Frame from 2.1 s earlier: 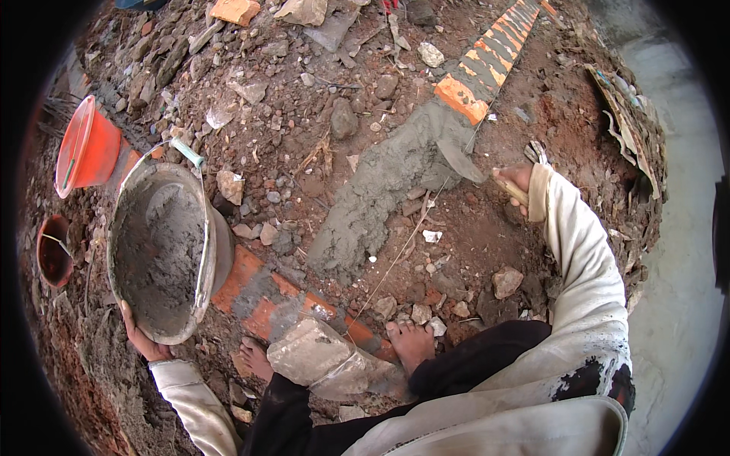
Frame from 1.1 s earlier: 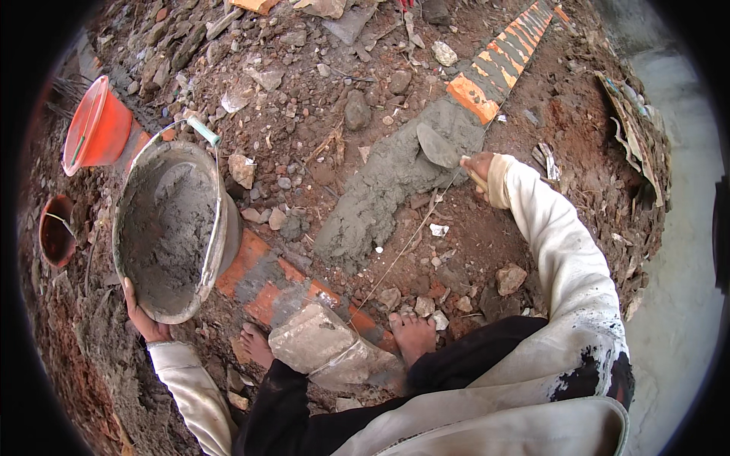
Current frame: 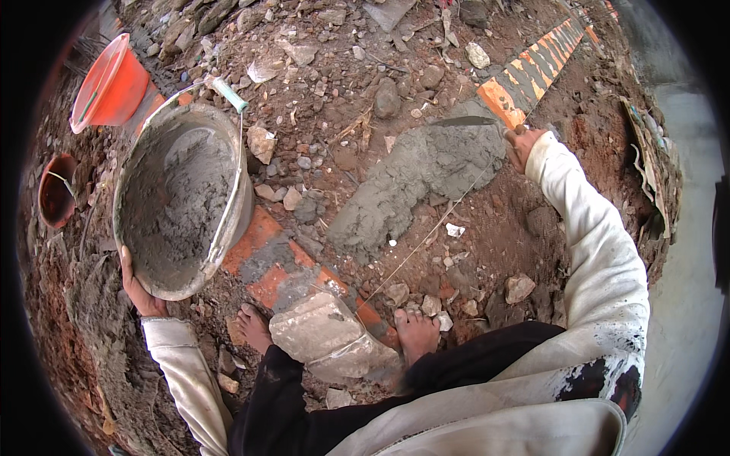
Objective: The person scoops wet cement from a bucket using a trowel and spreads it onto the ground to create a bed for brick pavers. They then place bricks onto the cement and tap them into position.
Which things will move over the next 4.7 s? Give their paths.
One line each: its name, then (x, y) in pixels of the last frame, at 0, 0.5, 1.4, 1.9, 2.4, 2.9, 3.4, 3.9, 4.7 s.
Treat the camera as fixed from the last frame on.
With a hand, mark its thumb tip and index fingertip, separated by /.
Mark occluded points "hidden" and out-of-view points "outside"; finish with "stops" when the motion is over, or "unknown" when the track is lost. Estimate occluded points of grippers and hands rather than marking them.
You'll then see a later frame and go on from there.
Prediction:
grey cement bucket: (182, 201) (186, 200) (189, 196) (196, 205) (191, 232) (176, 237) (194, 210) (192, 212) (203, 243)
steel trowel with wooden handle: (473, 122) (438, 137) (450, 169) (235, 90) (313, 157) (229, 247) (357, 162) (331, 122) (288, 219)
left hand: (124, 250)/(132, 234) (127, 249)/(136, 233) (130, 245)/(137, 230) (145, 225)/(138, 193) (167, 247)/(151, 202) (149, 254)/(139, 219) (132, 253)/(131, 237) (130, 248)/(126, 229) (191, 267)/(168, 216)
right hand: (513, 153)/(511, 138) (481, 163)/(471, 145) (491, 197)/(480, 176) (306, 115)/(305, 90) (347, 182)/(338, 163) (272, 280)/(266, 267) (434, 222)/(421, 199) (431, 169)/(410, 136) (335, 250)/(330, 241)

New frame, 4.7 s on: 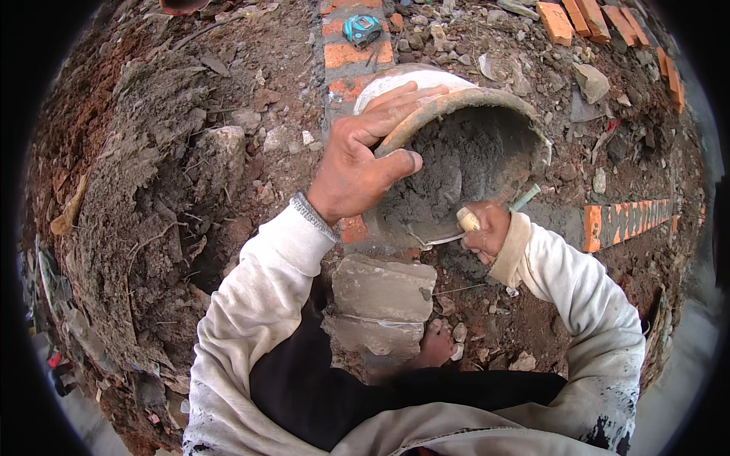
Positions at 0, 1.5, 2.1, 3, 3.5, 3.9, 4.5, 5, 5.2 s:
grey cement bucket: (454, 160) (375, 106) (367, 111) (345, 80) (341, 76) (349, 77) (356, 84) (351, 83) (351, 79)
steel trowel with wooden handle: (452, 192) (535, 223) (474, 294) (499, 275) (542, 281) (520, 149) (413, 100) stops
thin brown stick: hidden hidden hidden hidden hidden hidden hidden (498, 324) (535, 307)
left hand: (418, 164)/(429, 103) (289, 63)/(291, 55) (284, 66)/(286, 59) (286, 56)/(283, 62) (269, 52)/(268, 56) (273, 48)/(284, 54) (275, 57)/(286, 66) stops
right hand: (473, 244)/(470, 234) (531, 295)/(533, 280) (511, 313)/(518, 302) (539, 313)/(543, 303) (558, 309)/(560, 306) (587, 290)/(586, 248) (516, 295)/(519, 292) (532, 336)/(529, 334) (566, 329)/(562, 330)

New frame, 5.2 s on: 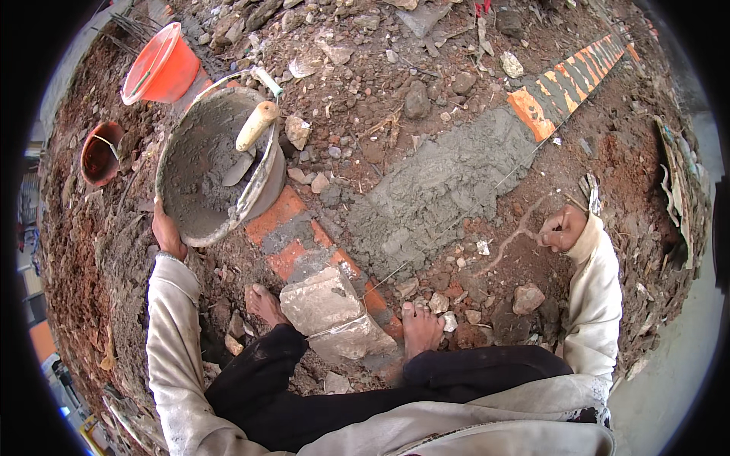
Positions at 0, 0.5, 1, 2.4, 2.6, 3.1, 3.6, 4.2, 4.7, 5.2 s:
steel trowel with wooden handle: (245, 155) (245, 155) (255, 153) (503, 182) (500, 152) (475, 160) (469, 155) (478, 172) (400, 253) (404, 251)
thin brown stick: (519, 231) hidden hidden (359, 118) stops
right hand: (543, 240)/(541, 242) (284, 121)/(282, 81) (306, 135)/(301, 112) (512, 213)/(526, 211) (522, 202)/(536, 192) (478, 213)/(489, 201) (470, 216)/(482, 203) (490, 185)/(490, 200) (428, 269)/(437, 276) (424, 258)/(438, 248)

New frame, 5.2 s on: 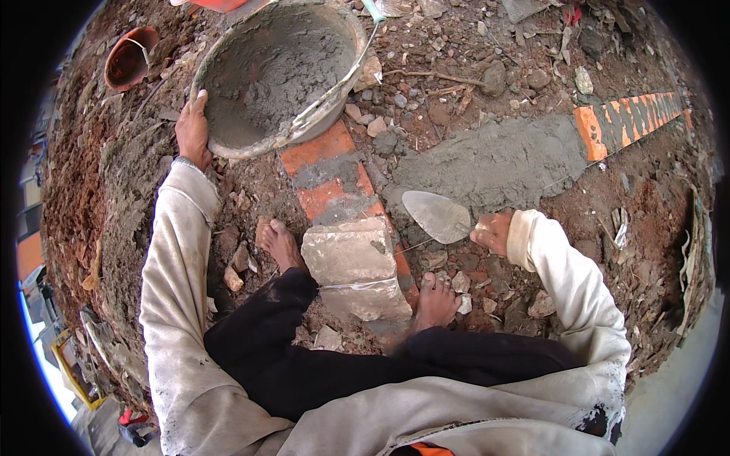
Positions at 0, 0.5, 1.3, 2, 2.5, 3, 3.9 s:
steel trowel with wooden handle: (447, 220) (447, 220) (479, 199) (516, 191) (530, 192) (456, 213) (496, 204)
right hand: (470, 235)/(481, 228) (477, 229)/(490, 217) (494, 194)/(505, 185) (511, 173)/(522, 164) (531, 184)/(543, 177) (488, 232)/(500, 222) (498, 216)/(485, 234)

